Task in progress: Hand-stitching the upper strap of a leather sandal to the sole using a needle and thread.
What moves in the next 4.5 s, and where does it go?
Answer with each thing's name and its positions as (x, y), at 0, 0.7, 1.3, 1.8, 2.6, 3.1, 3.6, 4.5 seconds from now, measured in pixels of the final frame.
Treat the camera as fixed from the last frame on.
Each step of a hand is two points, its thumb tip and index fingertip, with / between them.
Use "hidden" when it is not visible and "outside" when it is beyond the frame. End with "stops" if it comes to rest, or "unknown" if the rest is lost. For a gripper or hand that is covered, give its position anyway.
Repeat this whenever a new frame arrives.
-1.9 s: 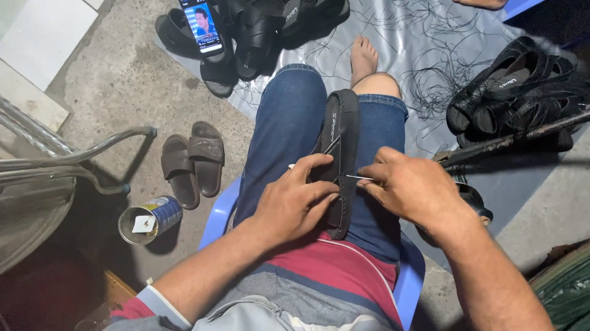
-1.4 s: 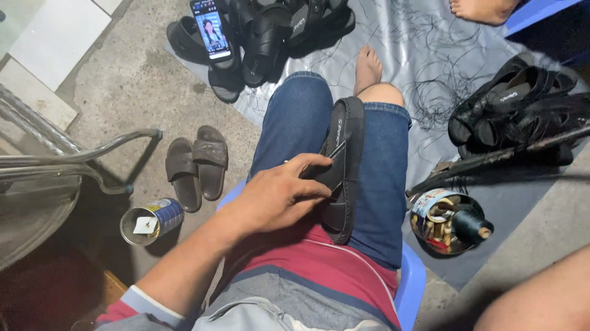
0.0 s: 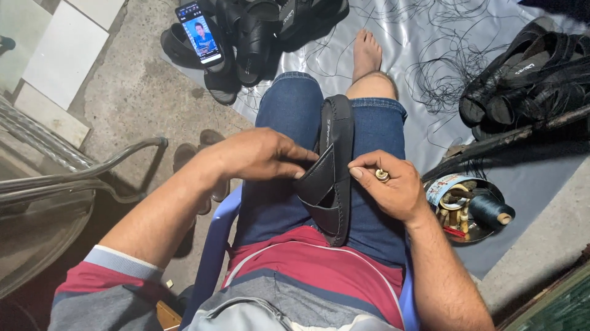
black cross-strap leather sandal: (330, 171) (328, 167) (327, 175) (327, 175) (329, 169) (329, 169) (328, 168) (334, 159)
stitching awl with brass-tipped handle: (382, 175) (383, 174) (398, 186) (343, 192) (341, 178) (338, 176) (337, 174) hidden
black stitching thread: hidden hidden (281, 171) (262, 175) hidden hidden hidden hidden
left hand: (302, 173)/(317, 161) (294, 157)/(305, 139) (220, 137)/(219, 110) (262, 187)/(313, 137) (318, 181)/(314, 169) (315, 179)/(312, 171) (315, 178)/(312, 171) (344, 210)/(342, 197)
right hand: (354, 166)/(350, 164) (357, 169)/(354, 164) (374, 171)/(376, 157) (317, 185)/(320, 179) (362, 186)/(344, 176) (360, 183)/(344, 175) (361, 183)/(342, 176) (374, 195)/(356, 185)

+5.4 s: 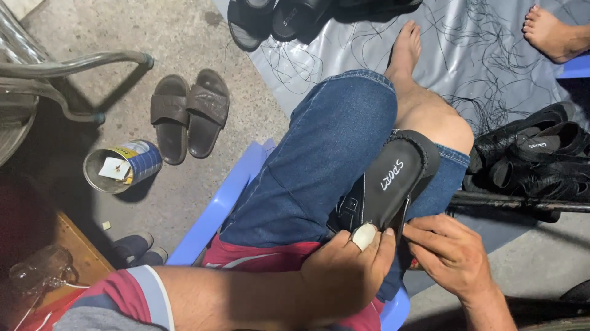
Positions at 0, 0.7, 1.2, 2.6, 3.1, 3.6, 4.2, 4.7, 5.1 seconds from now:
black cross-strap leather sandal: (385, 193) (383, 192) (381, 201) (391, 204) (387, 204) (389, 205) (397, 213) (393, 213) (390, 213)
stitching awl with brass-tipped handle: (406, 225) (401, 228) hidden hidden hidden hidden (424, 251) (403, 260) (421, 251)
black stitching thread: hidden hidden hidden hidden hidden hidden (412, 247) (393, 260) (382, 247)
left hand: (377, 255)/(388, 231) (373, 251)/(385, 226) (325, 222)/(347, 209) (372, 211)/(376, 206) (370, 206)/(374, 196) (371, 210)/(392, 205) (402, 254)/(413, 237) (379, 261)/(390, 255) (374, 250)/(379, 246)
right hand: (413, 238)/(404, 232) (403, 233)/(401, 230) (403, 244)/(396, 224) (405, 247)/(399, 221) (404, 247)/(399, 223) (426, 263)/(411, 225) (448, 289)/(429, 250) (409, 262)/(404, 261) (402, 249)/(404, 243)

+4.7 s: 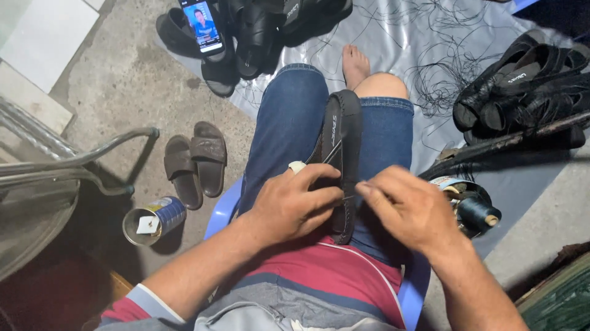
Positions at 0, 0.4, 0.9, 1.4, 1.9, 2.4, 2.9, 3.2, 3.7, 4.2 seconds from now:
stitching awl with brass-tipped handle: (353, 196) (383, 192) (586, 176) (385, 177) (386, 181) (390, 185) (382, 192) (380, 191) (350, 178) (345, 177)
black stitching thread: (345, 199) (349, 199) (352, 191) (355, 181) (352, 182) (350, 183) (347, 183) (344, 184) hidden hidden
left hand: (334, 203)/(340, 195) (330, 198)/(334, 194) (311, 195)/(323, 181) (286, 169)/(293, 172) (304, 140)/(322, 131) (323, 168)/(332, 156) (224, 120)/(231, 133) (280, 158)/(291, 122) (323, 191)/(317, 180) (323, 187)/(318, 186)
right hand: (357, 195)/(356, 197) (364, 195)/(367, 190) (496, 154)/(501, 138) (363, 169)/(360, 167) (366, 171)/(363, 168) (364, 173)/(360, 172) (355, 189)/(351, 184) (354, 189)/(350, 184) (378, 194)/(353, 174) (372, 190)/(345, 174)

